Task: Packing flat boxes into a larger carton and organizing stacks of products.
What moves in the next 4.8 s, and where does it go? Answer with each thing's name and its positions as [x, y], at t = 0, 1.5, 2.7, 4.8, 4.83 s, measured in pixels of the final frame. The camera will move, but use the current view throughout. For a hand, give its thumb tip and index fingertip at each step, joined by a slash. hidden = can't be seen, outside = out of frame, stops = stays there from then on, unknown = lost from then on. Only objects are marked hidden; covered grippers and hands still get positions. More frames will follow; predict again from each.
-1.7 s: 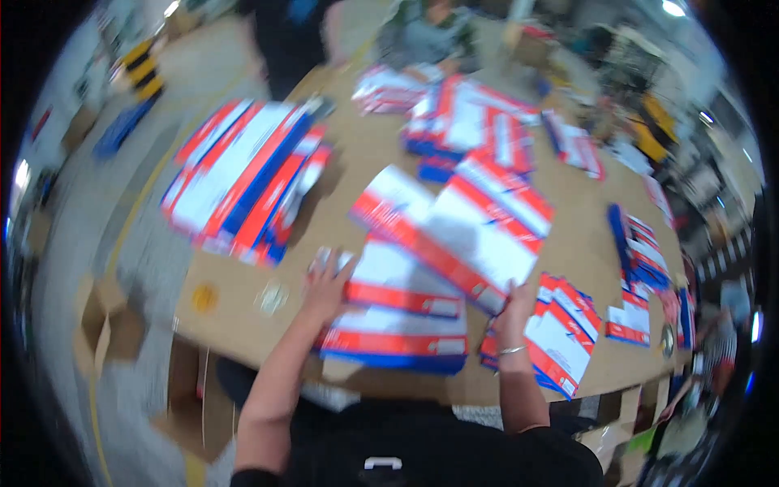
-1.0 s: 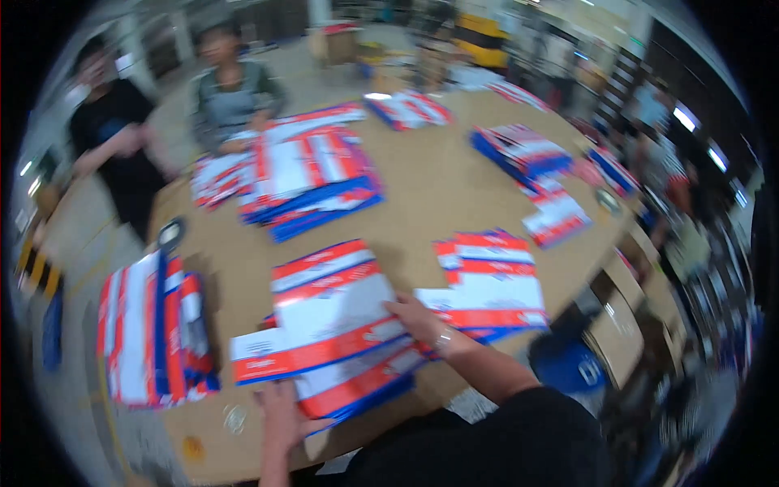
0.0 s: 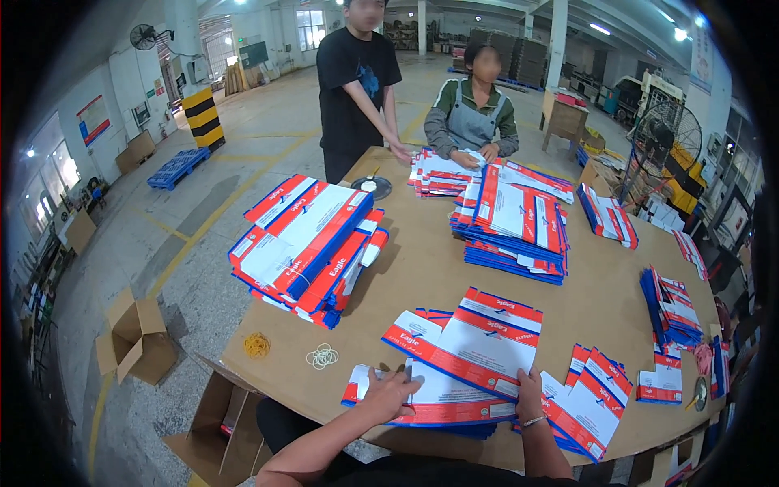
bunch of flat red, white and blue Eagle boxes: [480, 346] [487, 342] [493, 318] [463, 318] [468, 315]
left hand: [411, 415]/[420, 381] [413, 425]/[427, 401] [413, 390]/[410, 366] [434, 431]/[425, 402] [435, 431]/[426, 402]
right hand: [518, 371]/[517, 362] [522, 366]/[523, 356] [545, 360]/[540, 355] [495, 335]/[497, 328] [498, 334]/[502, 327]

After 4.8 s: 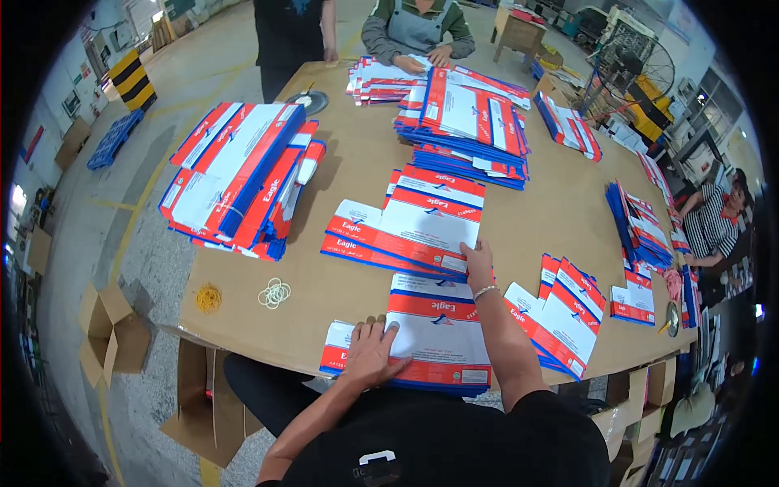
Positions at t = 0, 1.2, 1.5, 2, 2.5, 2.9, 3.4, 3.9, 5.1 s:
bunch of flat red, white and blue Eagle boxes: [424, 225] [408, 229] [408, 229] [408, 229] [408, 229] [408, 229] [408, 229] [408, 229] [408, 219]
left hand: [406, 359]/[392, 327] [349, 343]/[345, 322] [331, 331]/[336, 323] [364, 340]/[372, 335] [362, 340]/[371, 336] [351, 331]/[358, 330] [323, 333]/[319, 333] [226, 304]/[230, 308] [373, 393]/[377, 340]
right hand: [458, 245]/[462, 236] [356, 344]/[362, 321] [361, 353]/[375, 336] [381, 337]/[392, 327] [382, 333]/[390, 322] [379, 337]/[377, 327] [364, 343]/[363, 327] [361, 348]/[362, 328] [418, 266]/[411, 252]

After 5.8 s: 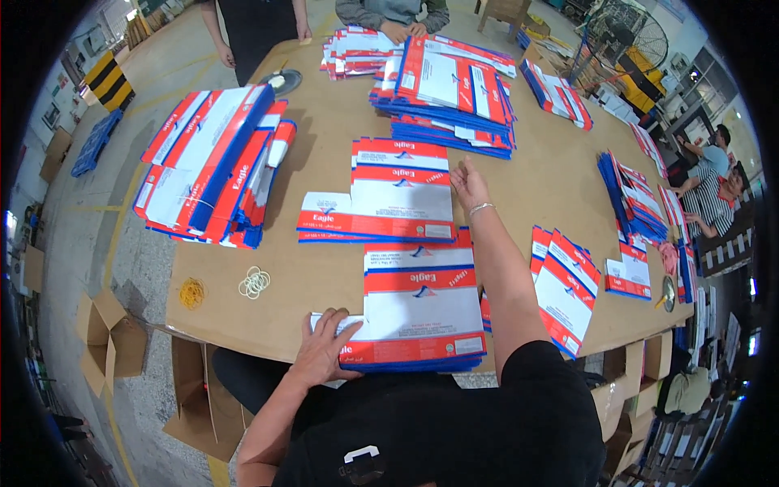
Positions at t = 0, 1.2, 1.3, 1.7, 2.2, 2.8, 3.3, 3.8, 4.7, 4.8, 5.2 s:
bunch of flat red, white and blue Eagle boxes: [392, 197] [350, 191] [345, 194] [331, 191] stops
flat Eagle box sheet: [420, 304] [420, 304] [420, 304] [420, 304] [420, 304] [414, 309] [435, 306] [401, 262] [376, 254] [373, 254] [364, 286]
left hand: [357, 376]/[358, 324] [360, 377]/[358, 326] [363, 378]/[360, 323] [362, 377]/[362, 321] [362, 374]/[362, 321] [369, 356]/[355, 318] [366, 357]/[357, 331] [352, 334]/[345, 319] [328, 316]/[322, 308] [327, 314]/[320, 307] [325, 310]/[314, 306]
right hand: [463, 157]/[456, 162] [388, 210]/[407, 184] [398, 207]/[414, 182] [484, 320]/[487, 280] [517, 322]/[519, 289] [469, 327]/[486, 331] [491, 354]/[485, 340] [477, 279]/[473, 272] [470, 269]/[470, 266] [470, 273]/[471, 268] [463, 294]/[469, 295]

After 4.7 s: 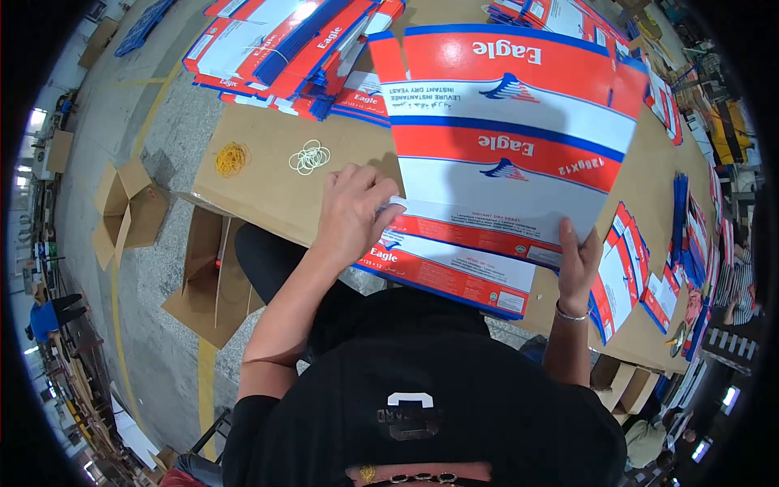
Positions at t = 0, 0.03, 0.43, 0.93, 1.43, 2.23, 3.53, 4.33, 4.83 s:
flat Eagle box sheet: [502, 158] [500, 157] [477, 190] [481, 179] [487, 164] [513, 169] [614, 273] stops
flat Eagle box sheet: [456, 270] [456, 270] [456, 270] [456, 270] [456, 270] [456, 270] [456, 270] [501, 244] [514, 211]
left hand: [396, 212]/[394, 201] [395, 210]/[392, 199] [394, 205]/[384, 196] [396, 210]/[380, 199] [391, 217]/[379, 210] [386, 200]/[383, 193] [392, 266]/[407, 217] [399, 257]/[408, 239] [404, 241]/[407, 230]
right hand: [566, 219]/[561, 215] [565, 223]/[562, 218] [554, 242]/[555, 245] [556, 230]/[553, 223] [555, 221]/[550, 215] [539, 218]/[527, 212] [568, 247]/[578, 234] [555, 274]/[555, 263] [577, 249]/[572, 236]

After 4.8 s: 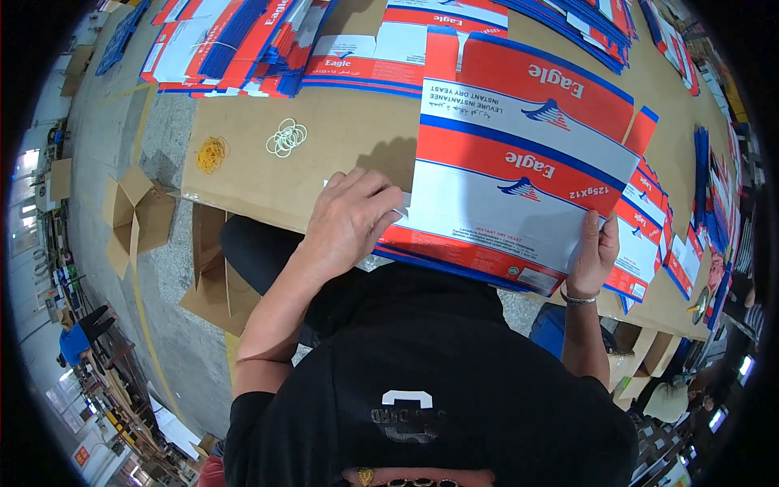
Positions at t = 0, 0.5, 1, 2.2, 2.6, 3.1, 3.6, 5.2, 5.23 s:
flat Eagle box sheet: [514, 177] [514, 164] [515, 162] [483, 173] [482, 172] [481, 173] [485, 184] [476, 178] [476, 176]
left hand: [391, 219]/[391, 208] [389, 210]/[397, 200] [388, 211]/[390, 205] [417, 178]/[406, 181] [414, 175]/[408, 177] [417, 177]/[410, 178] [420, 182]/[412, 182] [405, 162]/[401, 169] [405, 161]/[401, 168]
right hand: [594, 215]/[589, 199] [594, 214]/[593, 202] [590, 202]/[587, 192] [424, 229]/[415, 211] [414, 226]/[405, 212] [407, 223]/[407, 210] [409, 227]/[410, 213] [416, 221]/[408, 214] [416, 219]/[408, 211]

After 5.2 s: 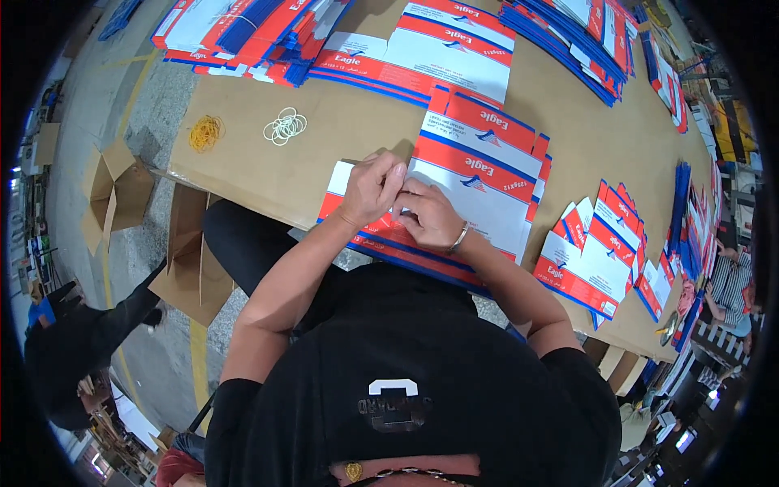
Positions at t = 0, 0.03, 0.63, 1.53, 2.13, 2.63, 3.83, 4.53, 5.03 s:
left hand: [402, 165]/[396, 171] [402, 164]/[396, 170] [403, 177]/[396, 181] [401, 169]/[396, 174] [402, 169]/[397, 174] [405, 168]/[398, 171] [383, 156]/[389, 175] [388, 157]/[389, 174] [391, 158]/[392, 174]

